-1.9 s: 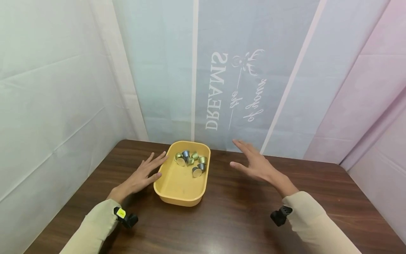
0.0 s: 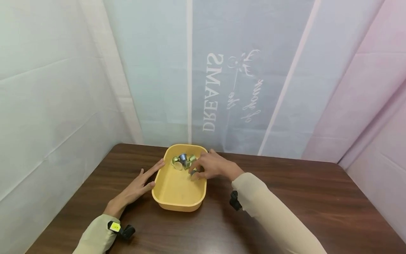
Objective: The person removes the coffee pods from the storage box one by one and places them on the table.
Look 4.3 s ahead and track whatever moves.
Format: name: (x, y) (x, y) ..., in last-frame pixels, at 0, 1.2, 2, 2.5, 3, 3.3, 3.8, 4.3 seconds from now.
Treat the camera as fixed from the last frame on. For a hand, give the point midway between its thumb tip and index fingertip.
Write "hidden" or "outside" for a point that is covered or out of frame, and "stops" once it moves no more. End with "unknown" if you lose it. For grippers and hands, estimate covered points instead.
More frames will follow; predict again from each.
dark coffee pod with silver lid: (193, 174) (183, 178) (180, 179) (182, 174) (193, 161) (205, 157) (221, 156) (227, 161)
right hand: (194, 178) (185, 180) (180, 183) (182, 177) (194, 164) (206, 160) (221, 159) (229, 163)

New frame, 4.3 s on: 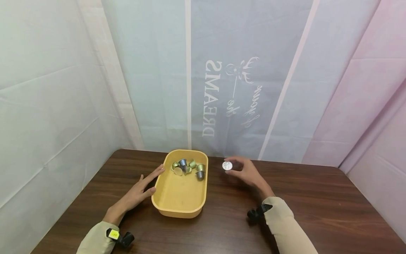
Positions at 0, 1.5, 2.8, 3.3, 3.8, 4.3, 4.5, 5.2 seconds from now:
right hand: (229, 168) (231, 173) (228, 167) (215, 164) (200, 166) (189, 173) stops

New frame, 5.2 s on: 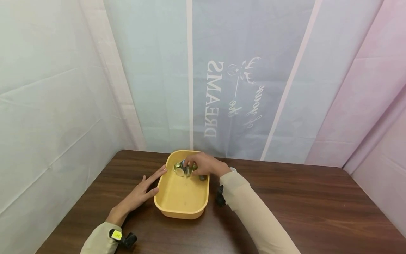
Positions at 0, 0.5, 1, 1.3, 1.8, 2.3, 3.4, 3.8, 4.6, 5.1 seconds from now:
dark green coffee pod with silver lid: (190, 171) (189, 175) (188, 177) (188, 175) (196, 161) (216, 156) (247, 164) (247, 168) (243, 173) (244, 173)
right hand: (190, 173) (189, 177) (189, 180) (189, 176) (199, 163) (219, 158) (250, 167) (250, 172) (248, 177) (248, 178)

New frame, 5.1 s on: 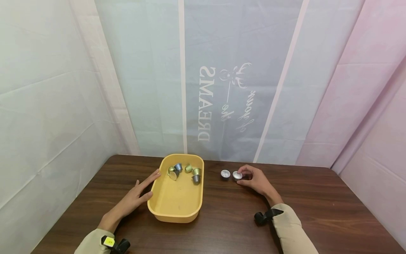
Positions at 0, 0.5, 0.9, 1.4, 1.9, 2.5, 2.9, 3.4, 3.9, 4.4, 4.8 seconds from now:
right hand: (241, 180) (241, 180) (241, 180) (242, 177) (235, 171) (211, 166) (199, 170) (186, 175) (179, 177) stops

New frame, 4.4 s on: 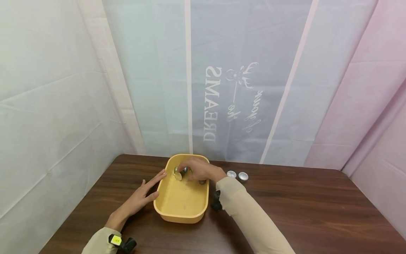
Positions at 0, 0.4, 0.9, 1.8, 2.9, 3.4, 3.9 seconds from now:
dark coffee pod with silver lid: (179, 176) (179, 178) (182, 182) (182, 183) (199, 167) (217, 162) (231, 163)
right hand: (184, 177) (182, 178) (184, 184) (184, 186) (200, 170) (218, 164) (233, 166)

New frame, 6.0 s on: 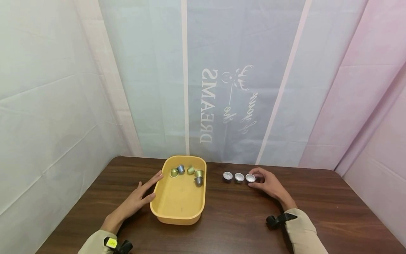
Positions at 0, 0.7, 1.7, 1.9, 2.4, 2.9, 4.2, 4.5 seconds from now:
right hand: (253, 181) (254, 178) (240, 165) (232, 164) (212, 167) (197, 170) (191, 174) (190, 174)

